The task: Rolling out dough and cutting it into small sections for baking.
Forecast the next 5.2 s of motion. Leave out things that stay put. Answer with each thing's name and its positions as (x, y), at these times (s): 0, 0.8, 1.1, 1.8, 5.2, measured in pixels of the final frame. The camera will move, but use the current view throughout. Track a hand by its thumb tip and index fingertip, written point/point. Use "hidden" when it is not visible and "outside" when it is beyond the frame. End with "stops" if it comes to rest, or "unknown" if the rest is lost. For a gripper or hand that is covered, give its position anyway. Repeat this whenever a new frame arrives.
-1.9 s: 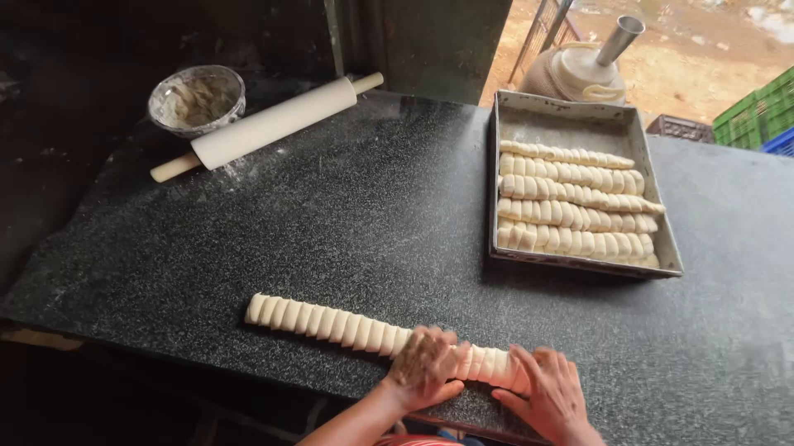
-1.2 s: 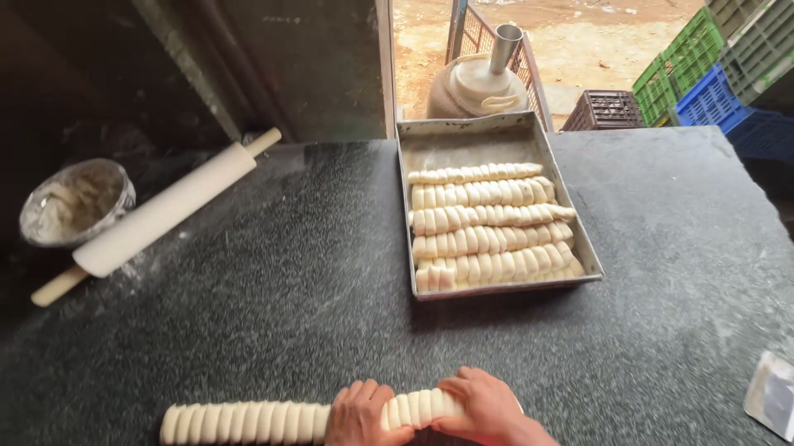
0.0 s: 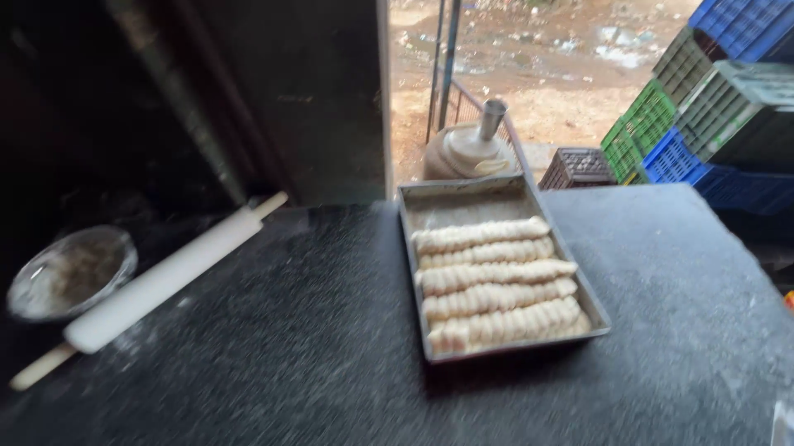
left hand: (316, 436)/(302, 418) outside outside unknown
right hand: outside/(474, 437) outside outside outside unknown

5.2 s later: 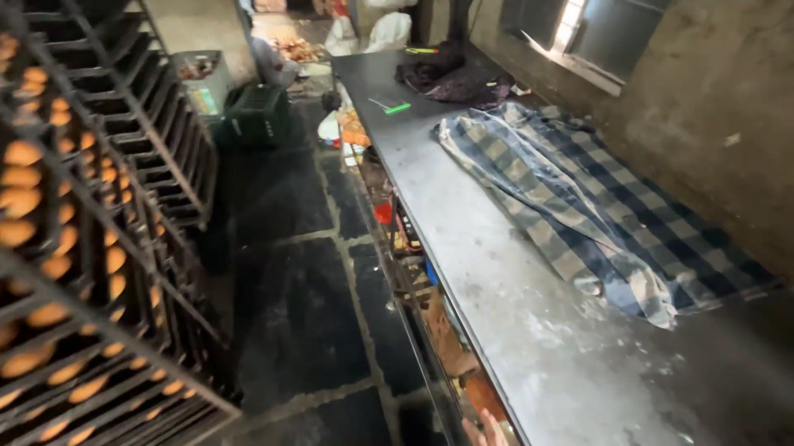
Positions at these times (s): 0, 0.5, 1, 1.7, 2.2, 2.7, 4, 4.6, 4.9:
checkered cloth: (589, 204) (589, 204) (589, 204) (515, 171) (534, 194) (531, 163) (534, 91) stops

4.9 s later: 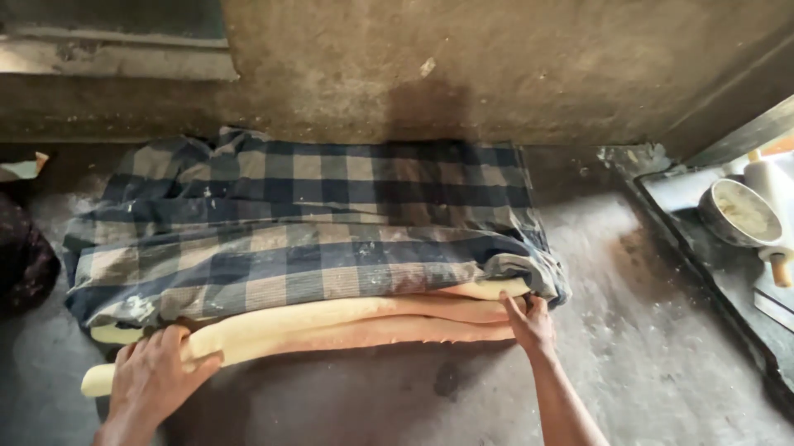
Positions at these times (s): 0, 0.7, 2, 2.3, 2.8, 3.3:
checkered cloth: (323, 225) (323, 225) (323, 225) (323, 225) (317, 219) (337, 246)
long dough log: (341, 313) (340, 314) (320, 310) outside hidden hidden
left hand: (218, 363)/(186, 338) (221, 353)/(192, 335) (229, 388)/(239, 358) outside (119, 315)/(117, 298) (43, 372)/(45, 351)
right hand: (505, 296)/(534, 293) (487, 343)/(498, 322) (423, 355)/(429, 333) (450, 352)/(450, 320) (508, 277)/(505, 264) (579, 305)/(582, 297)

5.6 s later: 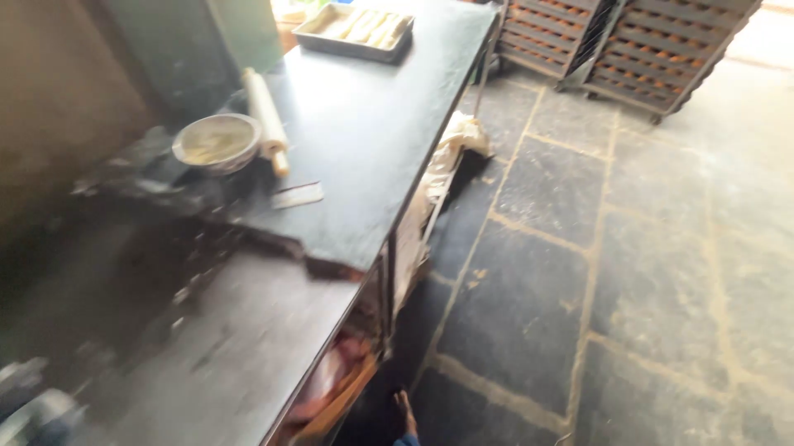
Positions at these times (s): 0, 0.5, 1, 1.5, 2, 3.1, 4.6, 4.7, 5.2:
long dough log: hidden hidden (441, 110) (404, 80) (422, 77) (427, 79) (431, 91) (423, 83) (424, 68)

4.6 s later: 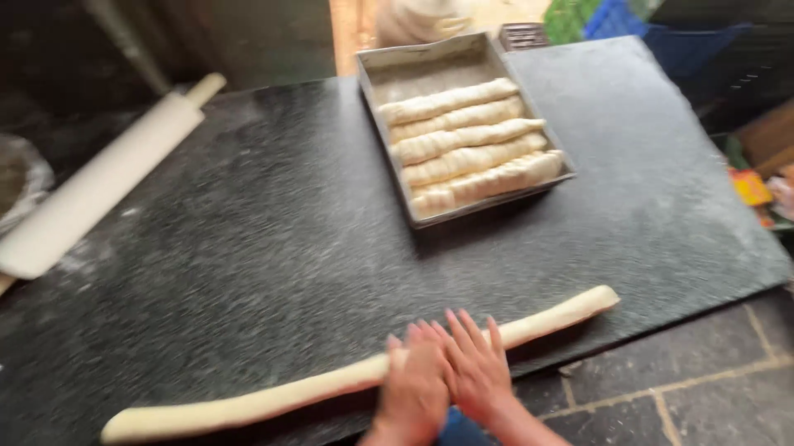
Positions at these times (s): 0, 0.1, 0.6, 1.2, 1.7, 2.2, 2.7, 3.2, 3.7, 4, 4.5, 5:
long dough log: (370, 372) (365, 348) (398, 327) (402, 313) (431, 329) (432, 325) (446, 315) (383, 351) (381, 355) (387, 330) (378, 355) (431, 343)
left hand: (435, 365)/(423, 329) (433, 314)/(410, 273) (406, 293)/(371, 255) (482, 269)/(454, 227) (531, 281)/(500, 237) (538, 309)/(503, 266) (356, 312)/(319, 295) (213, 420)/(184, 365) (239, 383)/(225, 364) (270, 339)/(225, 306) (240, 401)/(212, 384) (241, 387)/(225, 367)
right hand: (437, 354)/(435, 317) (439, 300)/(446, 263) (467, 298)/(477, 258) (498, 272)/(513, 237) (559, 277)/(568, 239) (560, 292)/(566, 255) (549, 292)/(555, 260) (246, 424)/(247, 359) (281, 400)/(277, 356) (288, 343)/(301, 292) (504, 322)/(512, 289) (596, 247)/(625, 207)

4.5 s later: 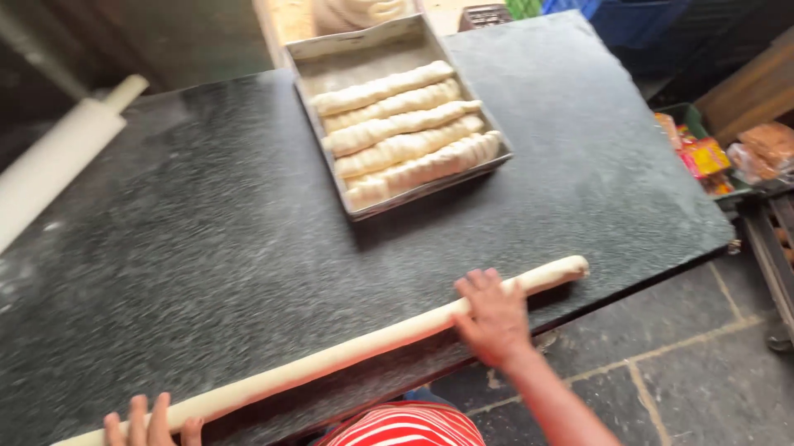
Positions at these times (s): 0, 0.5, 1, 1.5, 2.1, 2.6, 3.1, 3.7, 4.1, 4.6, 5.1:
long dough log: (335, 358) (375, 350) (353, 358) (380, 348) (374, 363) (394, 347) (373, 355) (383, 358) (391, 355) (366, 355) (366, 355)
metal dough scraper: outside outside outside outside outside outside outside outside outside outside (151, 389)
left hand: (200, 416)/(171, 401) (207, 401)/(189, 383) (132, 429)/(118, 405) outside/(115, 442) outside/(81, 445) outside outside outside outside outside outside
right hand: (454, 316)/(461, 284) (542, 237)/(566, 197) (491, 253)/(513, 217) (406, 292)/(429, 252) (302, 338)/(329, 286) (219, 358)/(253, 307) (131, 394)/(169, 338) outside/(81, 405) outside/(51, 393) outside (121, 416)/(134, 408)

